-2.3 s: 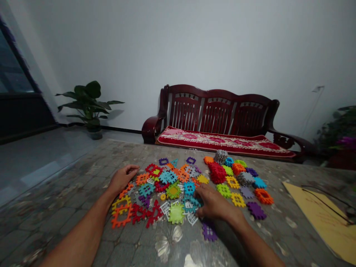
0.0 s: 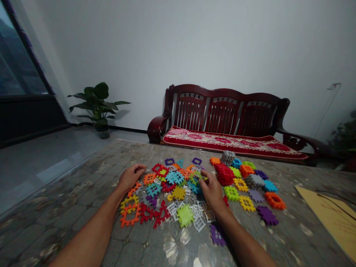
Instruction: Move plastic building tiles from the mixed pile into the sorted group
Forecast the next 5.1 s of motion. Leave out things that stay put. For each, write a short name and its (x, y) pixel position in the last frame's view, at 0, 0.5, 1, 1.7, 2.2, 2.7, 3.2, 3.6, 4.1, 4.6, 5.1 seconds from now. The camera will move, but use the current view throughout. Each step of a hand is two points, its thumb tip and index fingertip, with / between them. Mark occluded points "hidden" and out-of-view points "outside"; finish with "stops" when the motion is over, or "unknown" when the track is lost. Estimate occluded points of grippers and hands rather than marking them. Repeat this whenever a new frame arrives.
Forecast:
lime green window frame tile: (196, 178) hidden hidden hidden (189, 181) stops
left hand: (144, 170)/(145, 169) (144, 170)/(145, 169) (145, 170)/(145, 169) (144, 170)/(145, 169) (144, 170)/(145, 169) (144, 170)/(146, 169) (152, 173)/(154, 168) (156, 174)/(159, 172) (163, 179)/(165, 169) (165, 177)/(167, 168) (162, 173)/(162, 164)
right hand: (200, 179)/(199, 171) (189, 188)/(185, 187) (186, 188)/(182, 184) (187, 189)/(184, 187) (196, 176)/(194, 180) (200, 179)/(197, 176) (198, 182)/(194, 177) (197, 183)/(192, 179) stops

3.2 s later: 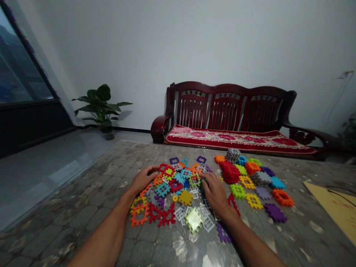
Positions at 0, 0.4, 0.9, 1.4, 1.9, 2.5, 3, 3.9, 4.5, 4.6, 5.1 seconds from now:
solid lime green tile: (169, 171) (169, 171) (169, 171) (172, 171) (167, 166) (170, 165) (183, 173) (187, 178) (188, 182) stops
left hand: (158, 173)/(160, 168) (162, 175)/(164, 172) (169, 179)/(170, 169) (171, 177)/(173, 168) (168, 172)/(167, 164) (168, 166)/(163, 162) (183, 175)/(177, 170) (187, 176)/(184, 170) (189, 178)/(186, 166) (188, 176)/(185, 164) (189, 181)/(185, 163)
right hand: (204, 181)/(199, 176) (203, 182)/(197, 178) (203, 184)/(197, 179) (203, 184)/(196, 180) (203, 184)/(196, 180) (203, 183)/(197, 179) (192, 187)/(190, 171) (195, 185)/(192, 174) (194, 185)/(190, 174) (194, 186)/(189, 176) (191, 188)/(187, 177)

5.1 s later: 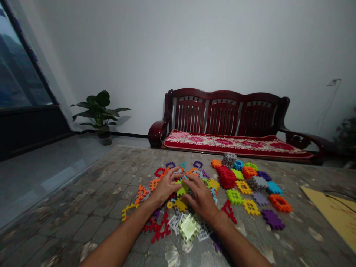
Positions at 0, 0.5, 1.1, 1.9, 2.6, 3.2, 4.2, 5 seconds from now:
solid lime green tile: (183, 188) (199, 175) (239, 171) stops
left hand: (184, 186)/(180, 168) (168, 167)/(165, 159) (142, 173)/(144, 169) (143, 173)/(145, 171) (144, 174)/(146, 172) (144, 174)/(147, 172) (157, 183)/(153, 181) (154, 172)/(149, 173)
right hand: (186, 193)/(182, 182) (203, 181)/(202, 166) (242, 175)/(243, 164) (242, 177)/(237, 168) (203, 188)/(200, 175) (202, 193)/(196, 182) (200, 189)/(194, 181) (202, 185)/(200, 175)

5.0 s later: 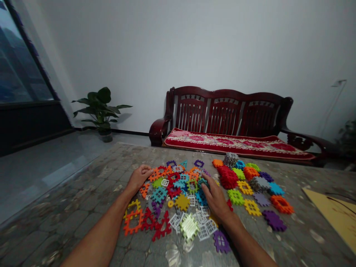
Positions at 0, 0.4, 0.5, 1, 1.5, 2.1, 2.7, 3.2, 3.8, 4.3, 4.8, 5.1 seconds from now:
solid lime green tile: (189, 226) (189, 226) (189, 226) (184, 215) (183, 194) (177, 199) stops
left hand: (155, 170)/(150, 171) (154, 170)/(152, 170) (154, 171)/(152, 170) (153, 171)/(152, 171) (153, 171)/(153, 169) (153, 170)/(152, 169) (155, 171)/(155, 167) (160, 173)/(159, 166) (162, 172)/(160, 164) (160, 169)/(159, 164) (159, 171)/(158, 164) (162, 173)/(162, 169)
right hand: (204, 185)/(201, 175) (188, 221)/(184, 195) (189, 235)/(181, 204) (182, 223)/(175, 207) (187, 187)/(183, 182) (195, 174)/(195, 169) (201, 183)/(201, 176) (204, 185)/(203, 177) (205, 186)/(203, 179) (207, 188)/(200, 184) stops

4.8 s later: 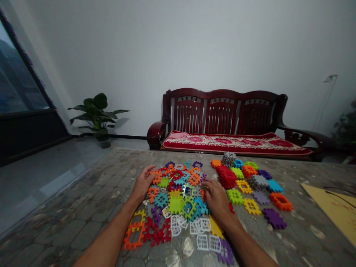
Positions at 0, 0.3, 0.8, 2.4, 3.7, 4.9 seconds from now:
solid lime green tile: (176, 203) (176, 203) (176, 203) (176, 203) (192, 186) (187, 186)
left hand: (157, 175)/(156, 167) (160, 177)/(160, 173) (164, 191)/(166, 182) unknown
right hand: (208, 190)/(201, 185) (208, 191)/(199, 187) (207, 190)/(199, 187) (206, 190)/(199, 187) (198, 182)/(195, 187) (190, 195)/(188, 177)

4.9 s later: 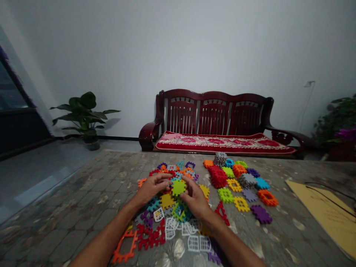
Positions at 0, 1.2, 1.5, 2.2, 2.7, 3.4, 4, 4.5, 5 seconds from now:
solid lime green tile: (179, 188) (178, 188) (220, 159) (229, 169) stops
left hand: (171, 183)/(173, 177) (172, 187)/(173, 177) (149, 168)/(148, 164) (145, 174)/(144, 171) (147, 175)/(145, 172) stops
right hand: (182, 196)/(180, 178) (182, 195)/(178, 178) (220, 167)/(225, 151) (232, 174)/(229, 160) (233, 170)/(231, 159) (182, 238)/(179, 198) (200, 193)/(193, 183) (200, 191)/(197, 185) (200, 191)/(196, 185)

